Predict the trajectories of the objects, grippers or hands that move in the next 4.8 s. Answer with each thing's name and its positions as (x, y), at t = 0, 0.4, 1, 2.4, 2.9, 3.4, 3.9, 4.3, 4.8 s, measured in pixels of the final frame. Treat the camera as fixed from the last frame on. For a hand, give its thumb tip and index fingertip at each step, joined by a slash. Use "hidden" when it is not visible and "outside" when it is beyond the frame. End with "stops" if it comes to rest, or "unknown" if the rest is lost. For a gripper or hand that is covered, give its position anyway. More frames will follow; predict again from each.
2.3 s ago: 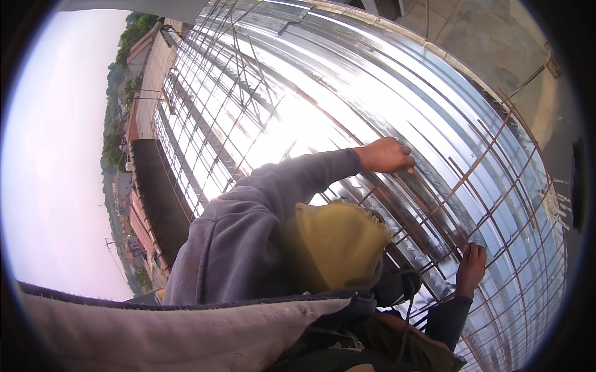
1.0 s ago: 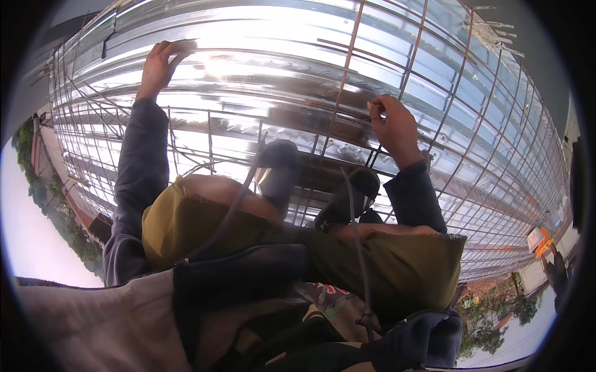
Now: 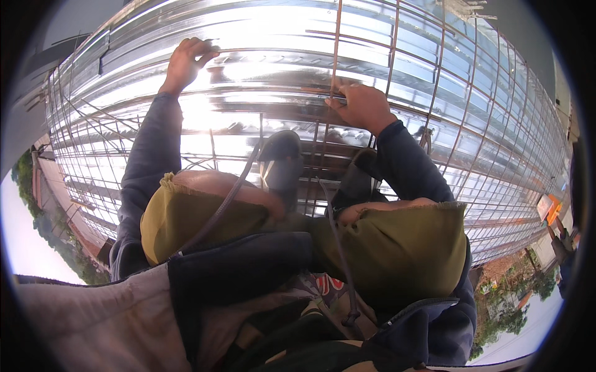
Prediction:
long rusty rebar rod: (222, 50) (223, 55) (226, 46) (221, 44) (263, 41) (255, 46) (229, 49) (225, 55) (212, 49)
thin piece of tie wire: hidden (373, 67) (393, 51) hidden hidden hidden hidden hidden hidden
left hand: (215, 55)/(209, 50) (217, 57)/(207, 54) (226, 47)/(214, 48) (217, 48)/(207, 45) (260, 43)/(249, 38) (253, 47)/(242, 44) (291, 45)/(278, 42) (298, 57)/(285, 48) (282, 48)/(272, 41)
right hand: (331, 103)/(344, 88) (383, 74)/(385, 84) (392, 63)/(387, 72) (378, 88)/(387, 91) (383, 91)/(391, 94) (372, 93)/(380, 99) (377, 80)/(387, 86) (385, 93)/(390, 98) (385, 89)/(390, 90)

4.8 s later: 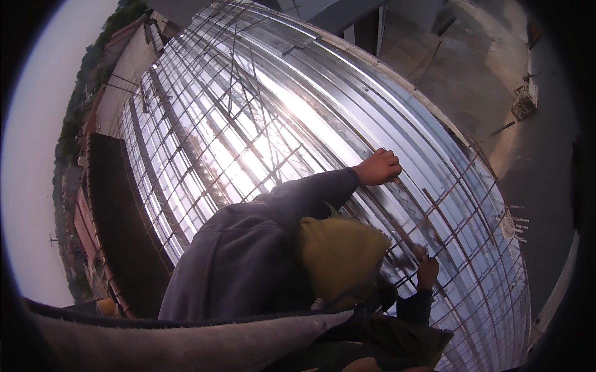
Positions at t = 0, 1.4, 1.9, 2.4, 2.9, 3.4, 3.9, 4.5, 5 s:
long rusty rebar rod: (363, 141) (399, 184) (420, 193) (424, 199) (427, 200) (424, 200) (430, 204) (433, 212) (433, 215)
left hand: (398, 184)/(397, 175) (400, 188)/(406, 176) (412, 204)/(425, 192) (412, 209)/(426, 195) (414, 205)/(426, 194) (414, 206)/(424, 196) (426, 212)/(436, 199) (444, 255)/(457, 244) (444, 258)/(456, 243)
right hand: (423, 256)/(424, 258) (420, 251)/(419, 256) (443, 257)/(456, 250) (439, 255)/(450, 247) (445, 254)/(457, 247) (443, 253)/(455, 245) (476, 280)/(481, 281) (455, 266)/(467, 258) (454, 269)/(463, 261)

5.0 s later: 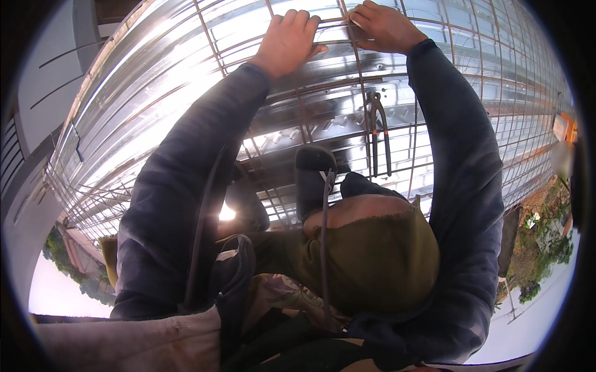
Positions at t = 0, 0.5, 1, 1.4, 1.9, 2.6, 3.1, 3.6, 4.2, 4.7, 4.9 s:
long rusty rebar rod: (247, 45) (243, 48) (171, 73) (198, 65) (202, 63) (218, 53) (212, 58) (194, 65) (165, 86) (183, 70) (189, 64)
thin piece of tie wire: hidden hidden hidden hidden (346, 2) (346, 2) (346, 2) (346, 2) (346, 2) (346, 2) (363, 24)
left hand: (324, 48)/(312, 21) (324, 30)/(314, 16) (237, 74)/(222, 46) (259, 55)/(250, 38) (271, 53)/(260, 31) (276, 43)/(271, 30) (274, 44)/(271, 33) (260, 37)/(255, 24) (215, 59)/(208, 53) (184, 83)/(183, 63) (234, 54)/(231, 36)
right hand: (359, 37)/(355, 20) (356, 32)/(353, 20) (317, 46)/(320, 21) (315, 43)/(318, 23) outside (325, 34)/(329, 17) (332, 27)/(333, 22) (323, 25)/(326, 10) (303, 31)/(310, 17) (391, 15)/(383, 1) (396, 40)/(388, 25)

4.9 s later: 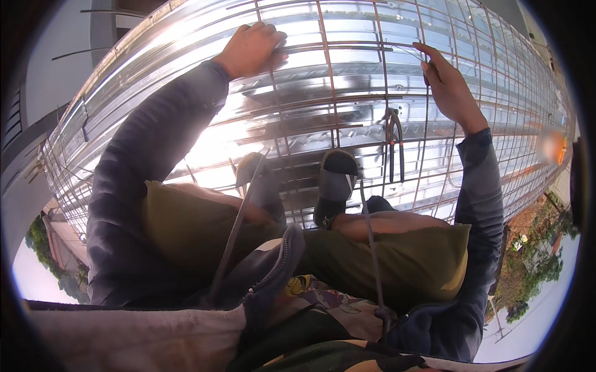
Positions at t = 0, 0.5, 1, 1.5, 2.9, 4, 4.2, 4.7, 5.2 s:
long rusty rebar rod: (237, 54) (265, 47) (271, 51) (271, 51) (271, 51) (238, 56) (231, 58) (191, 73) (194, 77)
thin piece of tie wire: (408, 50) (387, 70) (347, 63) (358, 64) (366, 76) (374, 89) (371, 95) (371, 97) (346, 91)
left hand: (281, 55)/(280, 38) (319, 49)/(318, 40) (320, 30)/(322, 17) (345, 60)/(344, 56) (310, 1)/outside (246, 62)/(239, 42) (237, 68)/(227, 53) (169, 87)/(171, 79) (178, 90)/(186, 80)
right hand: (424, 66)/(419, 53) (392, 80)/(387, 81) (357, 79)/(356, 76) (367, 73)/(366, 70) (363, 78)/(363, 79) (370, 88)/(370, 89) (366, 92)/(366, 93) (365, 95)/(362, 98) (339, 89)/(339, 88)

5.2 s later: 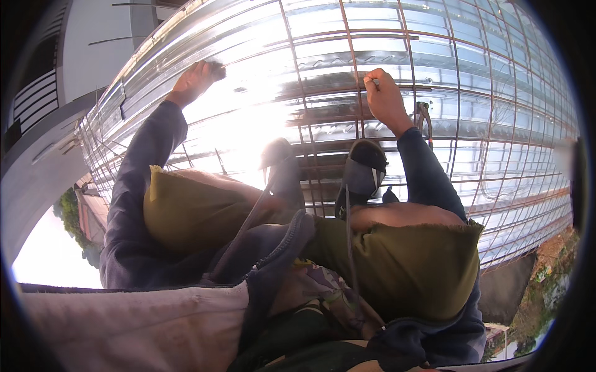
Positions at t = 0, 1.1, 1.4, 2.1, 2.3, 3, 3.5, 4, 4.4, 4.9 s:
long rusty rebar rod: (226, 64) (228, 60) (232, 55) (231, 59) (233, 56) (237, 57) (247, 58) stops
thin piece of tie wire: (372, 81) hidden hidden hidden hidden (410, 42) (406, 40) (338, 29) (402, 75) (340, 74)
left hand: (212, 76)/(219, 67) (229, 67)/(221, 57) (228, 64)/(221, 53) (227, 67)/(220, 55) (228, 68)/(220, 54) (227, 66)/(224, 54) (388, 59)/(383, 66) (303, 33)/(297, 37) (291, 74)/(288, 67) (329, 77)/(324, 62)
right hand: (366, 79)/(367, 79) (379, 62)/(379, 60) (382, 57)/(384, 59) (368, 49)/(371, 54) (365, 52)/(364, 58) (405, 50)/(410, 52) (469, 0)/(465, 11) (378, 65)/(377, 36) (402, 81)/(396, 90) (356, 83)/(352, 73)

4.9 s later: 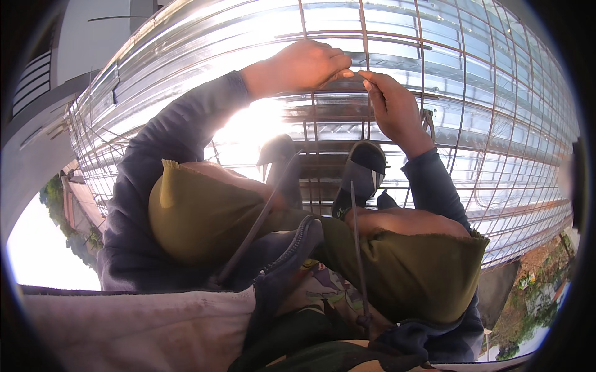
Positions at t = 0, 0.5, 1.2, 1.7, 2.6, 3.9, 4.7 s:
long rusty rebar rod: (256, 44) (261, 43) (265, 41) (258, 44) (228, 54) hidden hidden
thin piece of tie wire: (356, 73) (387, 58) (384, 57) (380, 58) (392, 69) (123, 146) (552, 156)
left hand: (344, 76)/(339, 60) (257, 47)/(251, 39) (260, 46)/(254, 38) (260, 49)/(254, 39) (211, 47)/(207, 42) (92, 117)/(141, 92) (546, 120)/(513, 104)
right hand: (371, 85)/(368, 74) (400, 74)/(400, 70) (394, 64)/(393, 60) (385, 62)/(390, 63) (399, 68)/(401, 69) (118, 179)/(141, 208) (570, 190)/(551, 184)

